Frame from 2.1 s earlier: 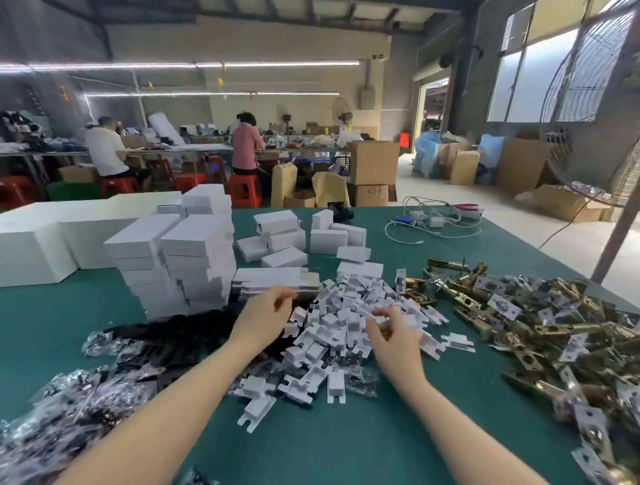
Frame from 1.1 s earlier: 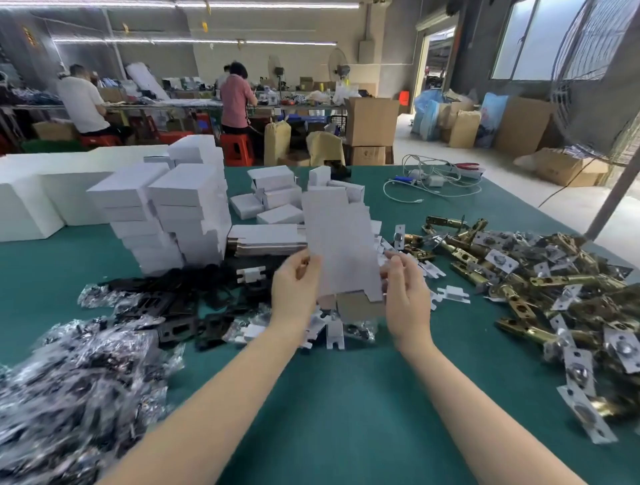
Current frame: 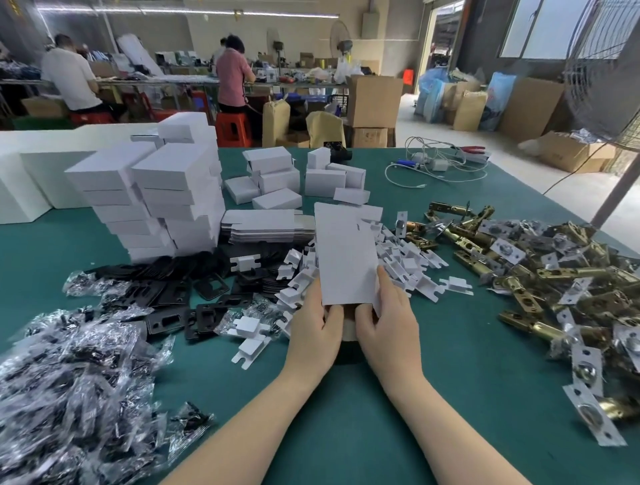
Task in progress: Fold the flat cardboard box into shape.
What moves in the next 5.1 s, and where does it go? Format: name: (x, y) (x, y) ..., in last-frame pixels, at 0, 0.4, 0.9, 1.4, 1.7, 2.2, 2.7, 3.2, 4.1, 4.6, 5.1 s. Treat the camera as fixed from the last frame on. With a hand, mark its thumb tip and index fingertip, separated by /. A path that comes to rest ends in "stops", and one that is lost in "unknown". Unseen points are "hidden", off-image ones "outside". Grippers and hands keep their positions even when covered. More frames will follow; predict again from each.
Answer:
white cardboard box: (346, 260) (352, 272) (356, 280) (363, 310) (365, 290) (362, 311) (352, 302) (358, 285) (354, 293) (356, 298) (345, 289)
left hand: (334, 297)/(339, 268) (332, 317)/(324, 259) (346, 293)/(336, 265) (351, 325)/(348, 292) (348, 306)/(339, 274) (339, 291)/(334, 310) (324, 288)/(325, 303) (325, 292)/(326, 269) (327, 293)/(342, 280) (349, 308)/(341, 292) (332, 299)/(324, 289)
right hand: (363, 303)/(378, 265) (382, 306)/(376, 271) (377, 299)/(364, 281) (375, 291)/(363, 304) (378, 278)/(370, 288) (382, 284)/(391, 317) (380, 287)/(381, 316) (369, 296)/(383, 269) (377, 287)/(371, 280) (369, 312)/(377, 293) (379, 310)/(373, 301)

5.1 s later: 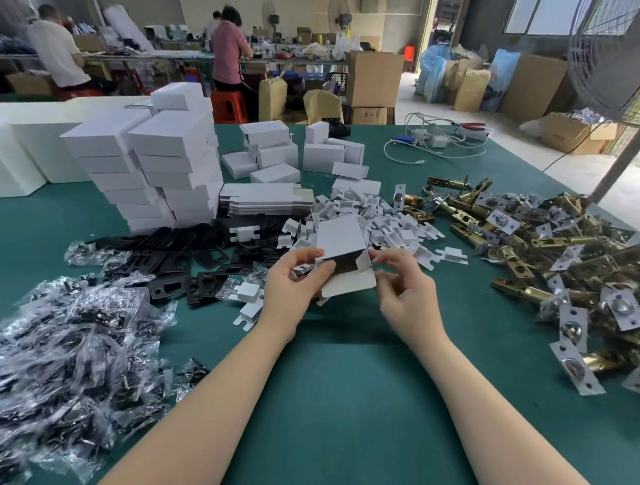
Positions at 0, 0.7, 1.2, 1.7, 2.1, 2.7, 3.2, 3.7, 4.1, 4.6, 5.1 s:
white cardboard box: (343, 252) (346, 252) (344, 258) (351, 241) (348, 272) (348, 273) (343, 268) (344, 266) stops
left hand: (330, 265)/(323, 254) (341, 273)/(337, 265) (341, 274)/(337, 270) (363, 290)/(351, 243) (364, 297)/(335, 246) (360, 299)/(336, 248) (354, 295)/(327, 244) (358, 291)/(330, 241) (357, 290)/(326, 240) (350, 295)/(320, 239) (356, 288)/(319, 236)
right hand: (376, 274)/(371, 264) (364, 264)/(373, 245) (365, 268)/(376, 263) (387, 252)/(395, 235) (379, 251)/(379, 232) (378, 253)/(374, 236) (370, 261)/(373, 252) (379, 255)/(375, 243) (376, 255)/(373, 238) (371, 260)/(372, 240) (370, 259)/(375, 242)

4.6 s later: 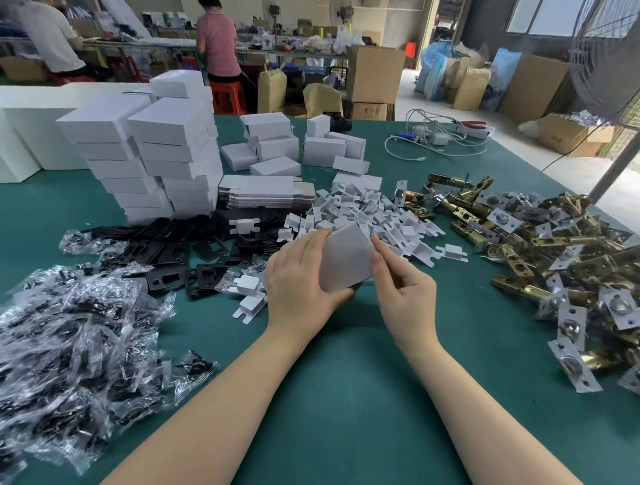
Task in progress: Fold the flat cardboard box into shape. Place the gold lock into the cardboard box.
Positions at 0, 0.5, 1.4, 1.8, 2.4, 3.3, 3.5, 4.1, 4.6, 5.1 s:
white cardboard box: (343, 258) (346, 256) (361, 261) (377, 278) (359, 268) (360, 268) (357, 265) (358, 254) stops
gold lock latch: (520, 288) (520, 288) (520, 288) (520, 288) (518, 274) (516, 254) (477, 256) (446, 240) (365, 203) hidden
left hand: (350, 290)/(322, 233) (357, 283)/(321, 230) (372, 278)/(335, 227) (376, 293)/(369, 250) (365, 293)/(357, 258) (360, 280)/(352, 257) (359, 279)/(349, 260) (348, 275)/(347, 243) stops
right hand: (373, 255)/(375, 235) (372, 254)/(378, 237) (394, 248)/(392, 232) (399, 261)/(391, 278) (505, 272)/(495, 267) (516, 252)/(529, 247) (483, 239)/(490, 230) (450, 221)/(443, 212) (374, 177)/(368, 161) (375, 226)/(376, 205)

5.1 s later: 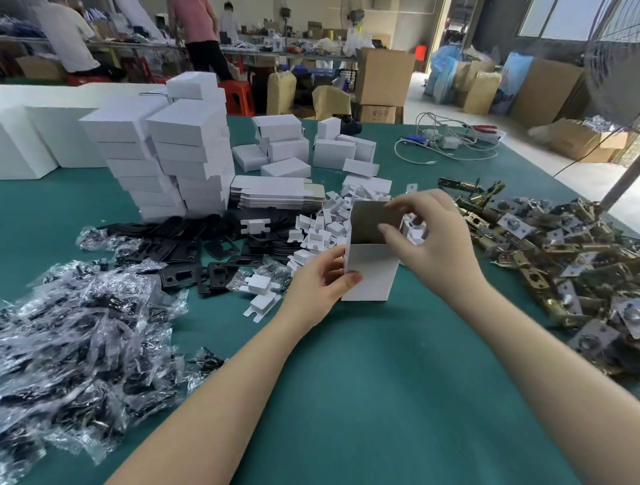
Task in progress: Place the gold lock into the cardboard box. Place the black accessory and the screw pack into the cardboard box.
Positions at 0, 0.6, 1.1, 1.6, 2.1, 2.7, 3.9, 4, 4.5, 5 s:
white plastic insert: hidden hidden (429, 258) (410, 287) (387, 222) hidden hidden hidden hidden hidden
black strike plate: hidden hidden hidden hidden hidden hidden (215, 224) (235, 219) (263, 234) (255, 228)
left hand: (358, 272)/(359, 245) (367, 282)/(360, 261) (359, 276)/(353, 252) (359, 281)/(354, 258) (362, 280)/(360, 256) (356, 260)/(348, 244) (206, 211)/(211, 201) (233, 216)/(230, 204) (257, 229)/(261, 229) (256, 210)/(274, 221)
right hand: (387, 228)/(388, 208) (421, 249)/(405, 249) (428, 263)/(420, 248) (414, 283)/(400, 283) (387, 228)/(381, 212) (367, 268)/(393, 222) (358, 286)/(370, 263) stops

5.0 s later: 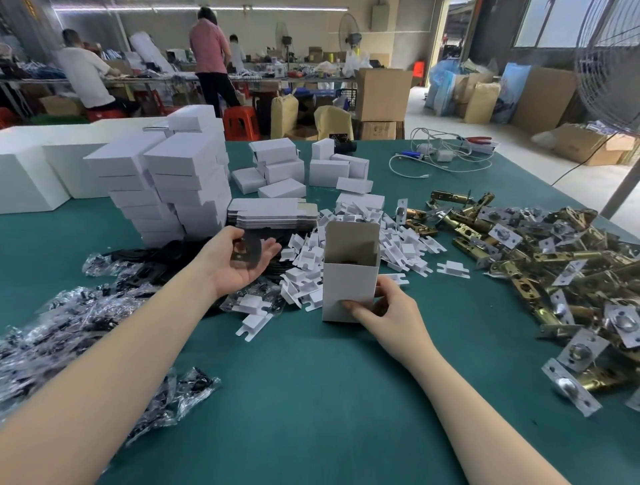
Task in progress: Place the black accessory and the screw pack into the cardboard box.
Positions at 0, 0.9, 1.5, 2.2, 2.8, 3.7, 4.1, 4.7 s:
black strike plate: (246, 249) (353, 244) hidden hidden hidden hidden hidden hidden
clear screw pack: hidden hidden hidden (177, 324) (274, 244) (356, 258) hidden hidden
left hand: (247, 232)/(265, 242) (350, 237)/(373, 232) (299, 240)/(313, 232) (186, 334)/(179, 323) (270, 253)/(275, 231) (348, 238)/(363, 243) (330, 259)/(332, 225) (333, 256)/(345, 254)
right hand: (345, 301)/(355, 283) (355, 288)/(360, 267) (348, 301)/(358, 274) (348, 299)/(359, 272) (350, 301)/(359, 273) (347, 298)/(359, 270) (348, 299)/(360, 265) (369, 253)/(369, 250)

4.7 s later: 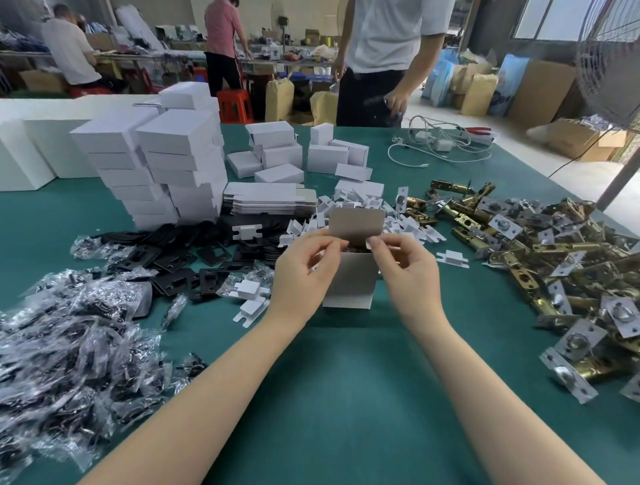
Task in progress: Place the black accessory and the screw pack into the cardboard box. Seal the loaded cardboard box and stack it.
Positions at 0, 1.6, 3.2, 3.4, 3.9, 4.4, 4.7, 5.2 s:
white cardboard box: (351, 268) (349, 273) (56, 185) (104, 197) (109, 217) stops
white cardboard box: (267, 191) (267, 191) (267, 191) (267, 191) (267, 191) (267, 191) (271, 187) (342, 226)
left hand: (336, 242)/(349, 240) (338, 262)/(345, 243) (46, 189)/(39, 194) (95, 200)/(88, 195) (55, 164)/(42, 163) (270, 187)/(283, 171) (243, 190)/(257, 193) (315, 235)/(325, 231)
right hand: (373, 240)/(373, 236) (365, 275)/(366, 245) (354, 285)/(352, 269) (354, 286)/(351, 272) (353, 284)/(349, 275) (354, 288)/(348, 280) (353, 289)/(348, 282) (377, 258)/(390, 238)

